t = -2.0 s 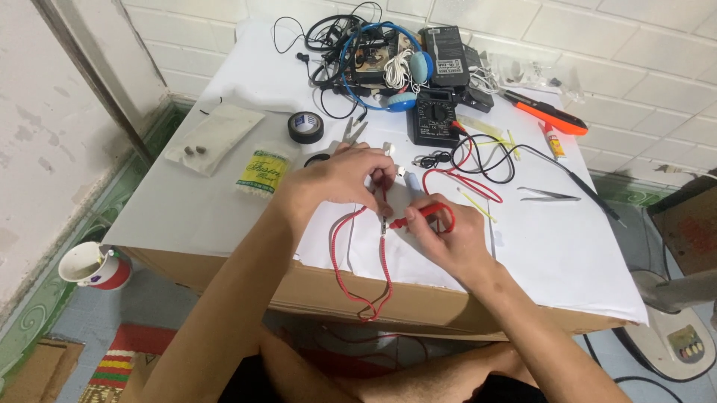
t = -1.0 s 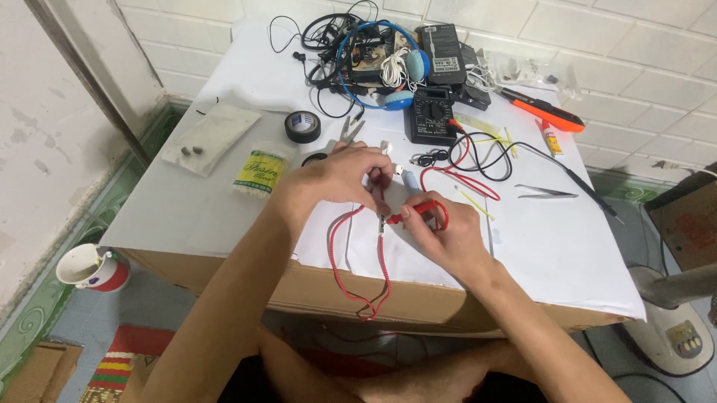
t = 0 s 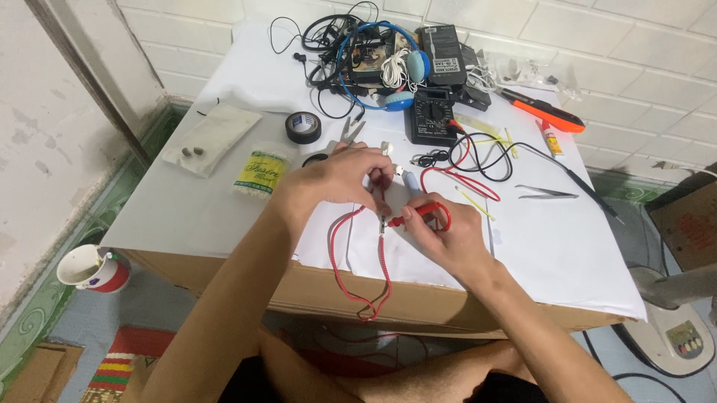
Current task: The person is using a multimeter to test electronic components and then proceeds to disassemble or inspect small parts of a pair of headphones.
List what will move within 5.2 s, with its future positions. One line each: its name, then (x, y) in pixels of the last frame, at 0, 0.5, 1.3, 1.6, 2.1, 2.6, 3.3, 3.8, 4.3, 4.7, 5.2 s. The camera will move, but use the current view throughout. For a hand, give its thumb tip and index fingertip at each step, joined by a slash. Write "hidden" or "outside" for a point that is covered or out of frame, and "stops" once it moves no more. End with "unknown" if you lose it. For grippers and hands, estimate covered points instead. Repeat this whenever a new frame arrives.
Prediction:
red multimeter probe: (416, 213) (415, 217) (416, 213) (417, 214) (417, 213) (418, 214) (418, 214) (417, 210) (417, 210) (418, 214) (550, 174)
right hand: (406, 209)/(408, 209) (405, 212)/(406, 213) (406, 212)/(407, 212) (406, 210)/(408, 212) (407, 212)/(408, 212) (408, 217)/(408, 214) (408, 213)/(407, 212) (409, 210)/(409, 207) (406, 211)/(408, 207) (407, 211)/(409, 212) (547, 163)/(572, 167)

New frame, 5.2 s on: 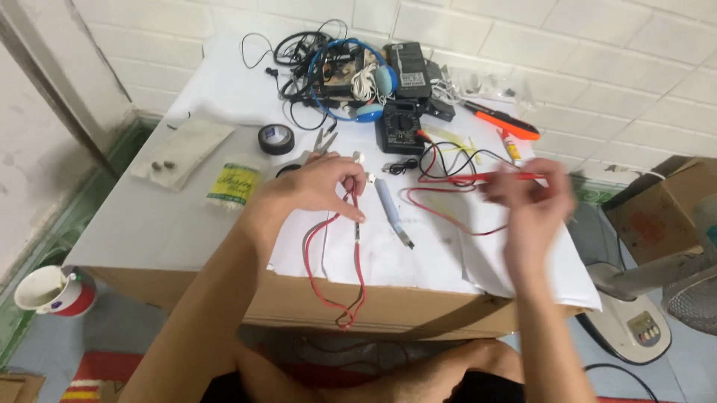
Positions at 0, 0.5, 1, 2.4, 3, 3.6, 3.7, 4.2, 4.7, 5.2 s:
red multimeter probe: (502, 177) (482, 208) hidden (502, 215) stops
yellow cotton swab: (446, 209) (446, 209) (444, 183) (361, 200) (358, 203) (359, 201) (360, 202) (357, 204) stops
left hand: (359, 225)/(358, 197) (367, 194)/(365, 177) (371, 182)/(377, 171) (347, 222)/(345, 185) (345, 216)/(347, 184) stops
right hand: (499, 167)/(521, 170) (452, 215)/(464, 207) (454, 202)/(455, 182) (365, 206)/(362, 198) (361, 208)/(356, 201) (364, 208)/(357, 200) (365, 208)/(357, 200) (362, 211)/(353, 203) (361, 210)/(350, 203) (365, 215)/(356, 207)

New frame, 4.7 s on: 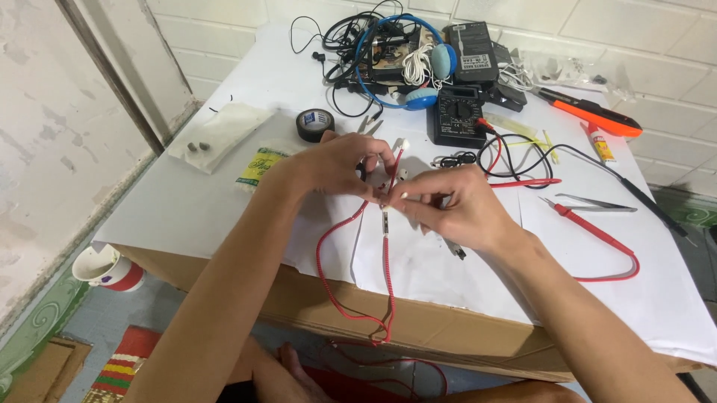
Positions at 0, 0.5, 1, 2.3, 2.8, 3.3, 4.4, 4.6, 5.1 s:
red-corded earphones: (385, 242) (388, 242) (388, 242) (384, 241) (386, 242) (378, 245) (380, 188) (379, 185) (391, 159)
yellow cotton swab: (395, 201) (400, 205) (399, 227) (405, 207) (407, 208) (407, 208) hidden hidden hidden
left hand: (382, 207)/(387, 175) (385, 211)/(391, 174) (373, 194)/(388, 170) (378, 202)/(386, 174) (377, 206)/(386, 176) (382, 205)/(379, 174) (379, 103)/(375, 98) (367, 106)/(369, 92) (390, 134)/(382, 67)
right hand: (402, 206)/(389, 196) (407, 212)/(396, 202) (407, 233)/(398, 226) (413, 215)/(406, 212) (414, 218)/(409, 214) (408, 216)/(403, 211) (399, 172)/(398, 162) (389, 171)/(393, 163) (414, 125)/(406, 110)

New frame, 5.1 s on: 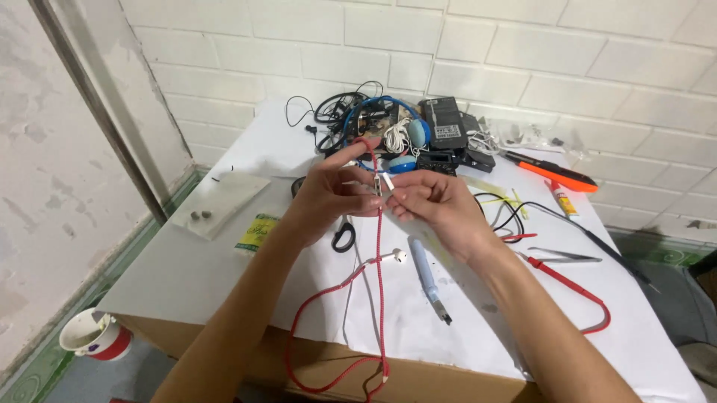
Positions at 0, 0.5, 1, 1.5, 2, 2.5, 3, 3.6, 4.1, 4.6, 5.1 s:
red-corded earphones: (380, 224) (381, 232) (385, 231) (379, 232) (384, 233) (385, 230) (387, 230) (384, 231) (382, 232) (389, 229) (400, 232)
left hand: (377, 203)/(368, 146) (378, 205)/(381, 173) (374, 190)/(376, 183) (372, 183)/(374, 182) (382, 197)/(381, 183) (378, 196)/(380, 180) (380, 198)/(383, 179) (375, 193)/(376, 179) (377, 190)/(375, 178) (382, 193)/(384, 176) (382, 194)/(389, 185)
right hand: (398, 195)/(391, 182) (397, 200)/(390, 183) (398, 202)/(394, 197) (394, 204)/(392, 197) (390, 211)/(391, 204) (390, 206)/(393, 203) (390, 206)/(392, 196) (382, 209)/(392, 201) (387, 213)/(384, 206) (393, 203)/(387, 206) (396, 207)/(390, 217)

